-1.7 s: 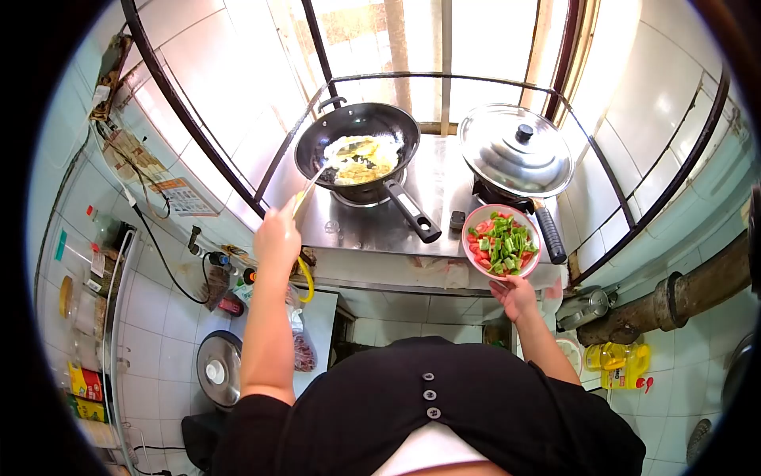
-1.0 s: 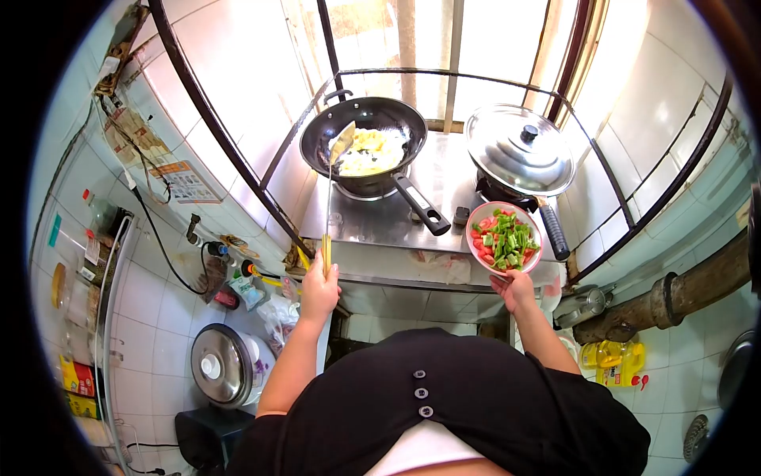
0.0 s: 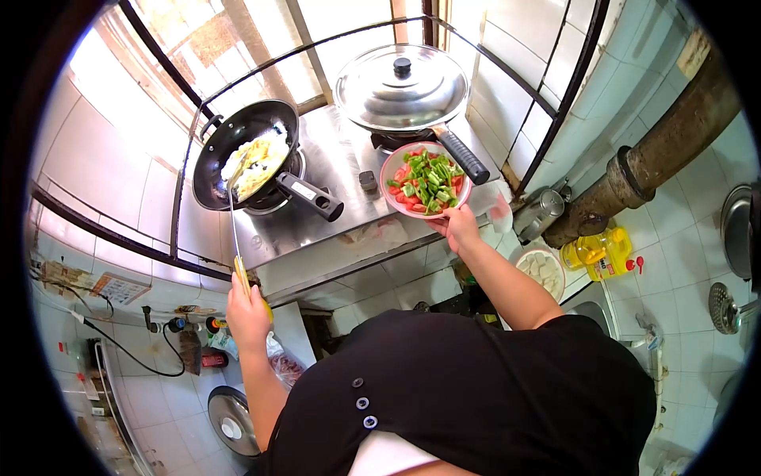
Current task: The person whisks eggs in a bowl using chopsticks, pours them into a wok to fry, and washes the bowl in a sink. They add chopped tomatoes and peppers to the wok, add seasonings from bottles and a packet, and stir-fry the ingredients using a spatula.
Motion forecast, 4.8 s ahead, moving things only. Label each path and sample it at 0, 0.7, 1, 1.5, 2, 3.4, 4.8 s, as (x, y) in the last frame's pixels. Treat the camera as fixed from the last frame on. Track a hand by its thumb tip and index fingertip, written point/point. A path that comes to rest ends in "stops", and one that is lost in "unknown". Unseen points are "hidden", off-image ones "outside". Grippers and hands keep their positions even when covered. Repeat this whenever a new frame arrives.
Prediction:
metal spatula with yellow handle: (233, 221) (229, 224) (233, 223) (215, 230) (191, 226) (225, 169) (227, 184)
fried egg: (256, 164) (247, 167) (247, 170) (241, 171) (238, 165) (267, 129) (260, 159)
left hand: (253, 287)/(234, 273) (243, 286)/(225, 270) (256, 279)/(247, 264) (243, 281)/(240, 269) (177, 291)/(169, 271) (205, 194)/(207, 200) (197, 211)/(203, 206)
right hand: (443, 210)/(442, 199) (355, 229)/(351, 198) (295, 255)/(277, 237) (312, 286)/(286, 271) (318, 216)/(313, 183) (335, 194)/(327, 167) (335, 194)/(328, 168)

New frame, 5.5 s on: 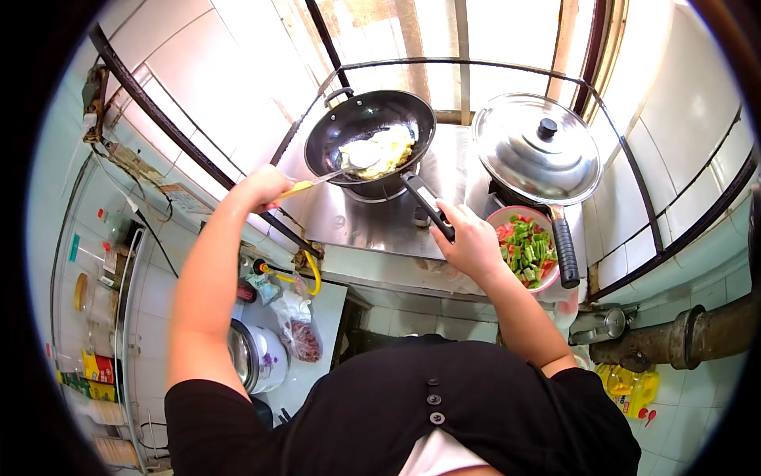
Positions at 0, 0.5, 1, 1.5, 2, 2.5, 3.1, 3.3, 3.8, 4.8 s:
metal spatula with yellow handle: (323, 178) (345, 174) (315, 174) (348, 167) (339, 163) (351, 170) (343, 177) (341, 175) (285, 183) (291, 192)
pink-rimmed plate: (523, 249) (523, 249) (523, 249) (523, 249) (523, 249) (521, 251) (494, 316) (475, 324) (399, 121) (354, 91)
chopped tomatoes and green peppers: (526, 250) (526, 250) (526, 250) (526, 250) (526, 250) (520, 250) (503, 316) (493, 323) (420, 122) (373, 150)
left hand: (289, 184)/(296, 185) (311, 181)/(316, 183) (288, 181)/(292, 186) (316, 171)/(320, 175) (313, 193)/(314, 182) (325, 212)/(334, 192) (333, 219)/(332, 191) (328, 217)/(331, 191) (275, 236)/(273, 207) (279, 252)/(279, 225)
right hand: (435, 230)/(441, 203) (435, 231)/(443, 202) (433, 233)/(443, 199) (435, 236)/(449, 195) (480, 281)/(479, 269) (517, 286)/(514, 271) (505, 365)/(508, 335) (502, 382)/(506, 341) (436, 131)/(428, 132) (373, 77)/(374, 59)

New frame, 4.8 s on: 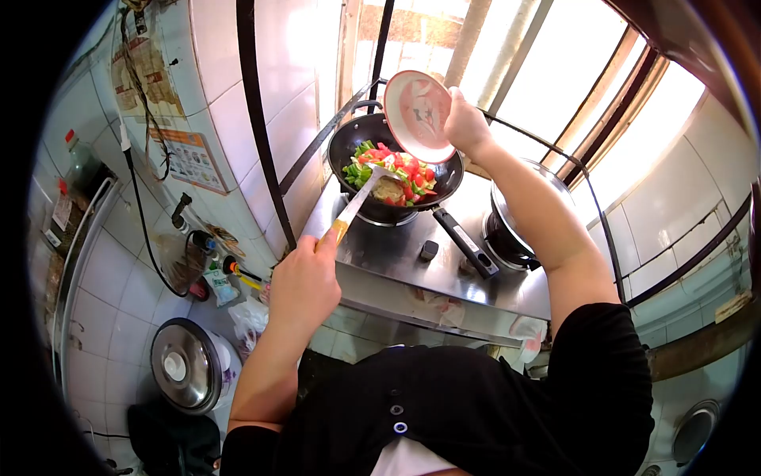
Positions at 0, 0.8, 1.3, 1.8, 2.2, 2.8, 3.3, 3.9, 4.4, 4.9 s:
metal spatula with yellow handle: (358, 200) (361, 192) (388, 198) (401, 202) (413, 202) (406, 201) (370, 195) (395, 144) (370, 166) (380, 142)
pink-rimmed plate: (421, 115) (491, 190) (513, 359) (552, 314) (557, 305) stops
left hand: (326, 264)/(331, 233) (333, 235)/(337, 210) (352, 238)/(360, 211) (366, 242)/(375, 216) (383, 248)/(390, 219) (380, 246)/(381, 220) (325, 235)/(332, 209) (382, 131)/(365, 137) (356, 173)/(342, 176) (331, 146)/(333, 144)
right hand: (451, 113)/(453, 95) (523, 225)/(506, 217) (523, 387)/(520, 372) (537, 332)/(547, 326) (544, 320)/(546, 317) (540, 326)/(537, 321) (482, 269)/(494, 244) (476, 268)/(481, 244) (483, 264)/(486, 242) (481, 262)/(487, 242)

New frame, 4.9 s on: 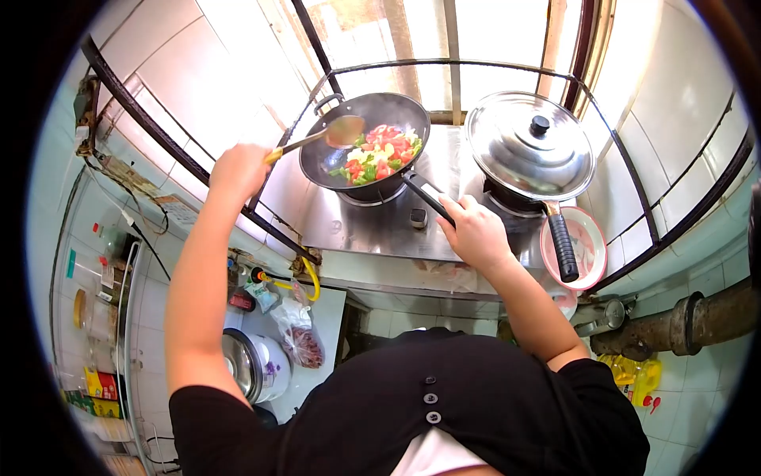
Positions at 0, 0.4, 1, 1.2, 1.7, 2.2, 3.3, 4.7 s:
metal spatula with yellow handle: (306, 140) (351, 124) (317, 162) (289, 152) (326, 158) (324, 159) (347, 173) (326, 151)
chopped tomatoes and green peppers: (380, 156) (379, 157) (368, 161) (371, 149) (383, 142) (376, 156) (367, 146) (383, 142)
left hand: (262, 164)/(266, 160) (306, 133)/(324, 130) (273, 174)/(279, 176) (266, 144)/(260, 145) (308, 173)/(302, 175) (262, 179)/(273, 169) (324, 183)/(305, 200) (302, 169)/(293, 171)

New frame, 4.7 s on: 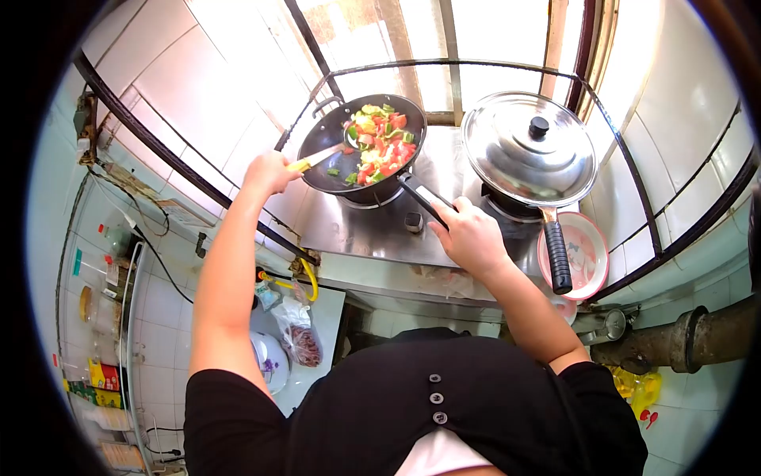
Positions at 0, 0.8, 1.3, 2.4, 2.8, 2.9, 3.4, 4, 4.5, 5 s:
metal spatula with yellow handle: (319, 156) (316, 159) (319, 196) (320, 209) (318, 207) (321, 204) (287, 200) (298, 142) (315, 160) (288, 145)
chopped tomatoes and green peppers: (379, 145) (364, 162) (362, 159) (362, 159) (362, 159) (362, 159) (363, 159) (370, 151) (377, 143) (378, 155)
left hand: (295, 174)/(287, 175) (259, 180)/(283, 168) (302, 249)/(296, 224) (310, 268)/(300, 241) (305, 265)/(298, 237) (306, 264)/(300, 235) (252, 252)/(253, 225) (261, 146)/(258, 152) (293, 171)/(283, 181) (252, 153)/(248, 152)
right hand: (438, 224)/(437, 204) (435, 216)/(442, 196) (412, 238)/(410, 211) (406, 226)/(418, 212) (473, 207)/(456, 199) (461, 206)/(453, 197) (450, 210)/(452, 199) (450, 225)/(464, 193) (449, 225)/(457, 194) (448, 223)/(455, 197)

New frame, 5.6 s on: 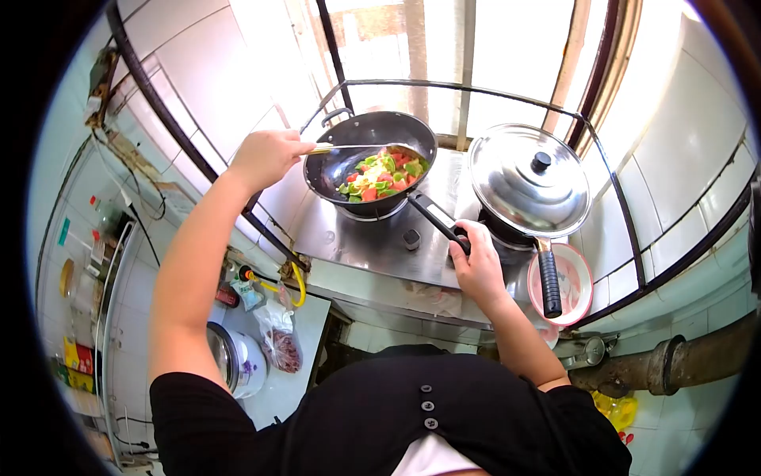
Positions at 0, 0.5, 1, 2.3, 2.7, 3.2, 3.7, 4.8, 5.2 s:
metal spatula with yellow handle: (353, 146) (315, 174) (345, 167) (317, 133) (339, 147) (311, 163) (325, 169) (317, 189) (307, 198)
chopped tomatoes and green peppers: (382, 175) (370, 179) (385, 172) (384, 173) (381, 174) (377, 165) (374, 162) (365, 165) (362, 164)
left hand: (298, 155)/(308, 150) (254, 173)/(264, 174) (292, 149)/(299, 153) (283, 139)/(281, 136) (272, 151)/(291, 145) (277, 188)/(281, 175) (308, 185)/(304, 177) (288, 190)/(289, 188) (279, 192)/(280, 190)

